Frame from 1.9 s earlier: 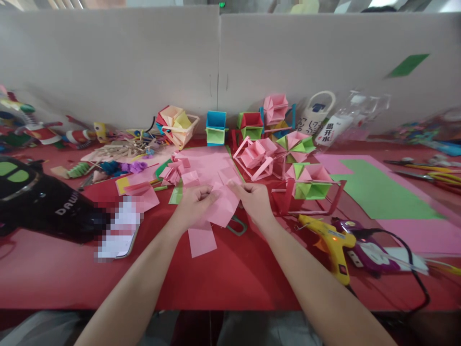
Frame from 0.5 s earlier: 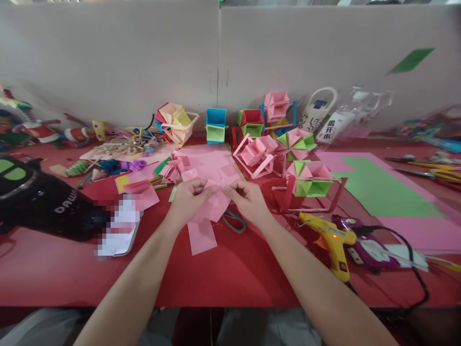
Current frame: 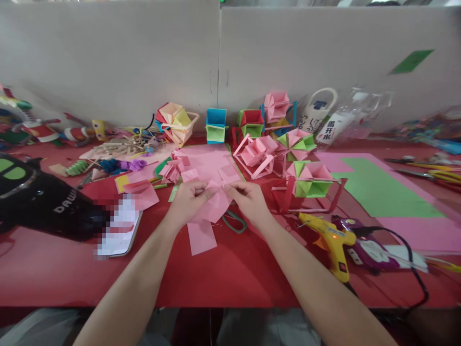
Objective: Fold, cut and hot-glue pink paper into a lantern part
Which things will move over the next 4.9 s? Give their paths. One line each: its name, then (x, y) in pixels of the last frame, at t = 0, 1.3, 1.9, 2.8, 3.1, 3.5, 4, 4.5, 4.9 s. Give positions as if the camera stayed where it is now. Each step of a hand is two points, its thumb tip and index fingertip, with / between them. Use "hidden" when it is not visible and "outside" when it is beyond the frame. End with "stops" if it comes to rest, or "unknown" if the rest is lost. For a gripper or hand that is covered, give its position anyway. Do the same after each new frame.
pink origami paper: (216, 198) (206, 192) (207, 191) (212, 186) (214, 187) (212, 189) (217, 184) stops
left hand: (219, 191)/(209, 201) (208, 186)/(202, 185) (208, 187)/(203, 183) (214, 200)/(212, 182) (215, 201)/(214, 179) (209, 184)/(208, 181) (216, 191)/(214, 186) unknown
right hand: (224, 185)/(226, 197) (208, 207)/(202, 201) (211, 205)/(204, 202) (220, 200)/(208, 195) (226, 193)/(215, 187) (225, 200)/(210, 197) (238, 187)/(230, 174) (238, 178)/(233, 187) (226, 186)/(226, 188)

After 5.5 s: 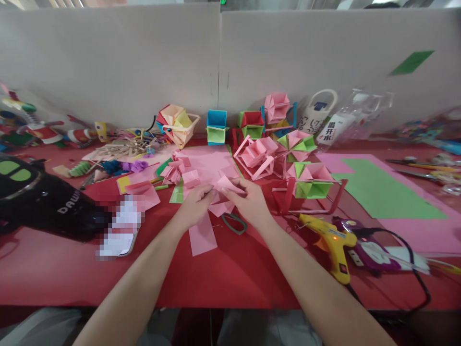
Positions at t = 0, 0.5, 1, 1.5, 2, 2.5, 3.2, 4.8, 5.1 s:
pink origami paper: (223, 192) (223, 192) (223, 193) (226, 195) (225, 192) (221, 191) (221, 191) (214, 188) (216, 187)
left hand: (218, 190)/(210, 202) (216, 191)/(218, 200) (217, 193)/(217, 201) (220, 195)/(226, 196) (218, 189)/(220, 191) (216, 182)/(219, 188) (223, 202)/(221, 181) (210, 181)/(212, 174) (207, 180)/(210, 174)
right hand: (224, 190)/(224, 188) (224, 195)/(220, 190) (224, 192)/(223, 194) (224, 194)/(226, 198) (225, 191)/(231, 204) (215, 204)/(220, 195) (221, 193)/(220, 188) (221, 199)/(225, 193) (224, 192)/(226, 187)

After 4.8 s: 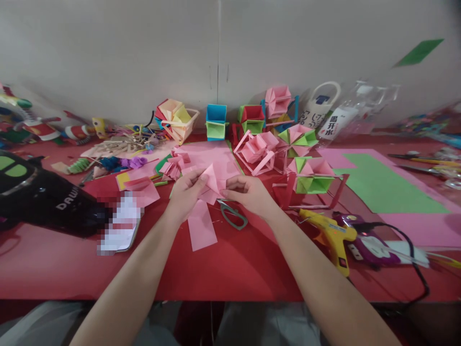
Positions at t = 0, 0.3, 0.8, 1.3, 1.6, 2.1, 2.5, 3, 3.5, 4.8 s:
pink origami paper: (213, 184) (215, 182) (220, 200) (222, 200) (223, 196) (226, 201) (226, 201) (227, 202) (225, 198) (220, 188)
left hand: (210, 176)/(212, 170) (206, 175)/(210, 169) (221, 193)/(222, 192) (222, 193)/(225, 193) (220, 191)/(221, 191) (223, 193)/(224, 189) (222, 191)/(224, 187) (224, 191)/(225, 187) (218, 186)/(218, 182) (208, 177)/(208, 171)
right hand: (220, 194)/(225, 188) (224, 187)/(226, 182) (224, 189)/(220, 181) (224, 189)/(224, 179) (228, 185)/(231, 186) (222, 191)/(222, 192) (223, 190)/(222, 191) (224, 192)/(224, 192) (223, 191)/(216, 189) (223, 185)/(228, 188)

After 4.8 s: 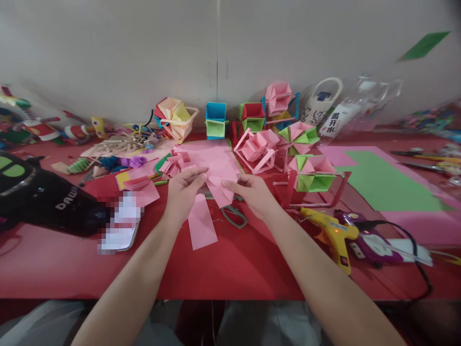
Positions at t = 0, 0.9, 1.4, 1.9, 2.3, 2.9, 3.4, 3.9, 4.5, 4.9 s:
pink origami paper: (220, 186) (222, 187) (227, 190) (226, 190) (224, 192) (220, 194) (224, 195) (219, 193) stops
left hand: (208, 175)/(208, 170) (217, 188)/(210, 191) (223, 191)/(218, 188) (222, 192)/(214, 189) (218, 191)/(213, 183) (220, 190)/(216, 179) (222, 194)/(218, 188) (222, 191)/(216, 178) (211, 188)/(208, 179) (214, 184)/(213, 184)
right hand: (223, 184)/(228, 187) (228, 180)/(230, 189) (221, 190)/(225, 176) (224, 183)/(225, 183) (227, 184)/(235, 195) (226, 187)/(231, 197) (221, 191)/(240, 197) (222, 189)/(234, 200) (225, 188)/(238, 198) (223, 188)/(233, 198)

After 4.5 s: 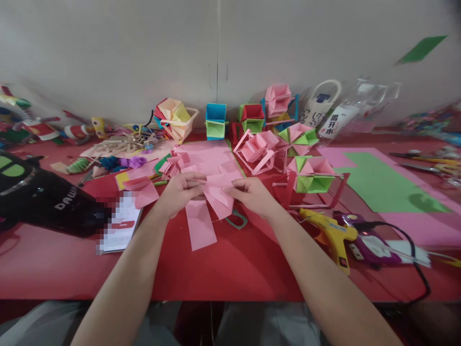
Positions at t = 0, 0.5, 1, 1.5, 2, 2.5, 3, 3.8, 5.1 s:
pink origami paper: (218, 193) (218, 192) (217, 191) (219, 186) (224, 191) (221, 182) (218, 184) (221, 195) (220, 200)
left hand: (210, 188)/(208, 180) (213, 185)/(213, 184) (215, 187)/(206, 193) (216, 183)/(214, 189) (217, 195)/(225, 188) (221, 187)/(221, 181) (215, 191)/(214, 174) (222, 189)/(226, 186) (223, 189)/(223, 195)
right hand: (224, 189)/(237, 199) (222, 189)/(233, 199) (224, 183)/(229, 193) (225, 186)/(229, 191) (218, 196)/(216, 188) (219, 192)/(221, 174) (223, 183)/(228, 190) (222, 186)/(219, 182) (222, 191)/(215, 188)

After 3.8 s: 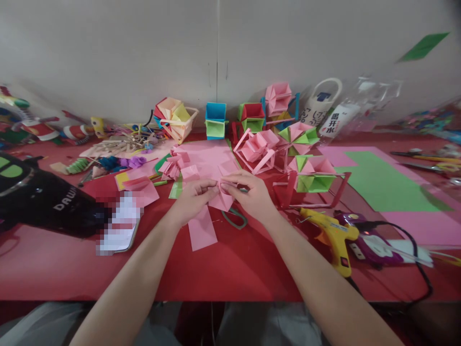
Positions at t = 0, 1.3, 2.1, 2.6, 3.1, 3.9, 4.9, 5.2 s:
left hand: (222, 189)/(226, 186) (223, 189)/(224, 194) (212, 181)/(213, 179) (212, 182)/(213, 181) (213, 181)/(213, 183) (214, 188)/(217, 177) (214, 187)/(217, 180) (213, 188)/(217, 181)
right hand: (223, 186)/(219, 182) (222, 191)/(216, 188) (221, 189)/(228, 183) (218, 194)/(229, 196) (220, 189)/(232, 192) stops

